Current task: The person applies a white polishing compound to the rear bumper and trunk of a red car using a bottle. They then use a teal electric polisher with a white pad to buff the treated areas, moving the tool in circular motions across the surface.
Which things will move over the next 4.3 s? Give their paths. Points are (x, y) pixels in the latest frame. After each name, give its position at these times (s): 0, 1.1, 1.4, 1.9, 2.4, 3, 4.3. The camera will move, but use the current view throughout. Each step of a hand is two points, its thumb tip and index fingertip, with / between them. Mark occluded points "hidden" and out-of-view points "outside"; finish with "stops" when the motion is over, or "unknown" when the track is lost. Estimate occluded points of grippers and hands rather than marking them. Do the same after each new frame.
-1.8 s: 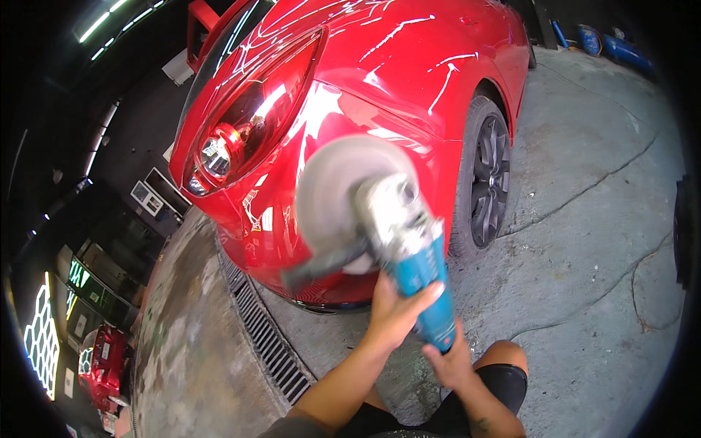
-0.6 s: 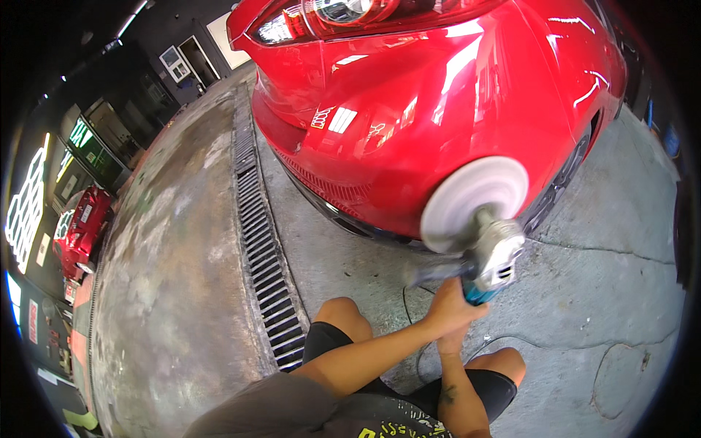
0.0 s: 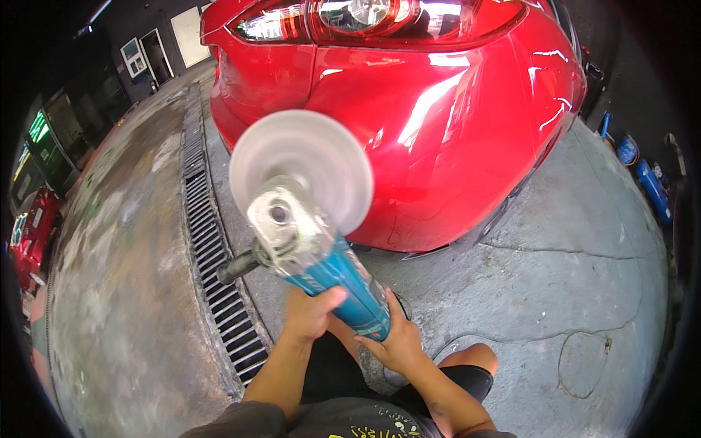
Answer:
teal electric polisher with white pad: (310, 246) (295, 245) (307, 252) (394, 265) (488, 195) (333, 258) (326, 177)
left hand: (348, 295)/(345, 258) (299, 275)/(326, 250) (317, 288)/(341, 262) (421, 320)/(414, 288) (515, 264)/(481, 218) (385, 301)/(382, 269) (357, 214)/(369, 195)
right hand: (354, 342)/(393, 290) (378, 347)/(396, 287) (394, 335)/(402, 283) (421, 336)/(438, 299) (448, 319)/(483, 292) (416, 355)/(443, 305) (420, 385)/(455, 302)

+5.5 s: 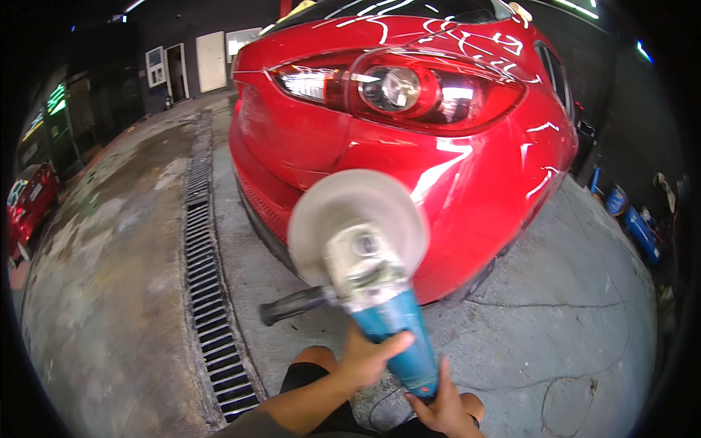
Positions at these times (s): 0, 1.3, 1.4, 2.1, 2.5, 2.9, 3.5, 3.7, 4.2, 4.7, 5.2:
teal electric polisher with white pad: (373, 287) (279, 290) (278, 289) (330, 337) (279, 294) (318, 297) (432, 308) (438, 304) (443, 298) (450, 255) (506, 261)
left hand: (409, 335)/(398, 303) (278, 305)/(309, 288) (275, 303)/(306, 287) (342, 358)/(356, 341) (286, 316)/(302, 297) (342, 343)/(330, 307) (401, 367)/(396, 320) (388, 376)/(379, 328) (401, 379)/(386, 332) (390, 379)/(359, 291) (499, 336)/(465, 274)
right hand: (410, 399)/(440, 357) (348, 371)/(355, 324) (344, 369)/(351, 322) (385, 394)/(395, 359) (333, 363)/(345, 328) (338, 366)/(373, 327) (404, 338)/(434, 320) (417, 335)/(441, 316) (450, 315)/(451, 309) (467, 270)/(432, 273) (518, 269)/(484, 269)

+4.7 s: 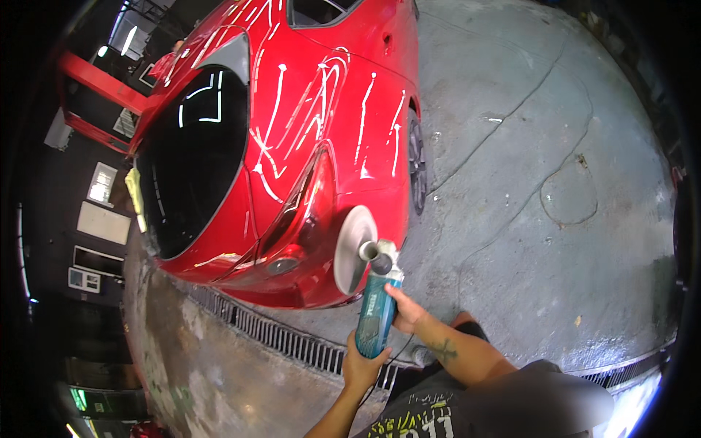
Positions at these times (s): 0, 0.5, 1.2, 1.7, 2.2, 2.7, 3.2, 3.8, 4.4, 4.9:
teal electric polisher with white pad: (376, 279) (410, 228) (425, 121) (419, 219) (420, 177) (427, 115) (423, 147) (426, 145) (388, 252) (408, 172)
left hand: (392, 350)/(359, 331) (426, 293)/(390, 275) (453, 162)/(423, 166) (441, 280)/(399, 269) (446, 231)/(417, 228) (446, 152)/(424, 144) (455, 180)/(425, 177) (455, 188)/(425, 182) (408, 322)/(381, 304) (430, 236)/(403, 224)
right hand: (387, 284)/(378, 285) (420, 232)/(403, 240) (432, 111)/(425, 127) (426, 218)/(418, 227) (427, 175)/(420, 183) (432, 109)/(425, 126) (433, 136)/(425, 148) (435, 134)/(424, 148) (398, 262)/(395, 259) (413, 171)/(415, 173)

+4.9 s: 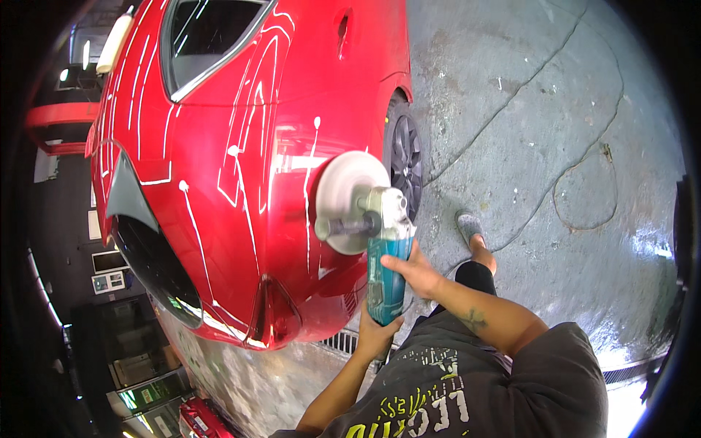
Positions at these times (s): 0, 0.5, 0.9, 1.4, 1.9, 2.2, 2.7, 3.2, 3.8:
teal electric polisher with white pad: (382, 237) (373, 140) (343, 274) (350, 262) (358, 128) (338, 75) (338, 100) (333, 63) (315, 167)
left hand: (401, 318)/(377, 294) (417, 236)/(384, 219) (379, 347)/(349, 328) (379, 343)/(348, 316) (396, 233)/(352, 208) (374, 176)/(318, 148) (389, 210)/(332, 183) (373, 161)/(328, 143) (387, 265)/(328, 252)
right hand: (382, 258)/(392, 233) (370, 156)/(385, 136) (337, 317)/(354, 270) (344, 294)/(361, 258) (355, 139)/(369, 123) (340, 77)/(344, 80) (341, 110)/(346, 102) (327, 63)/(338, 58) (318, 182)/(330, 148)

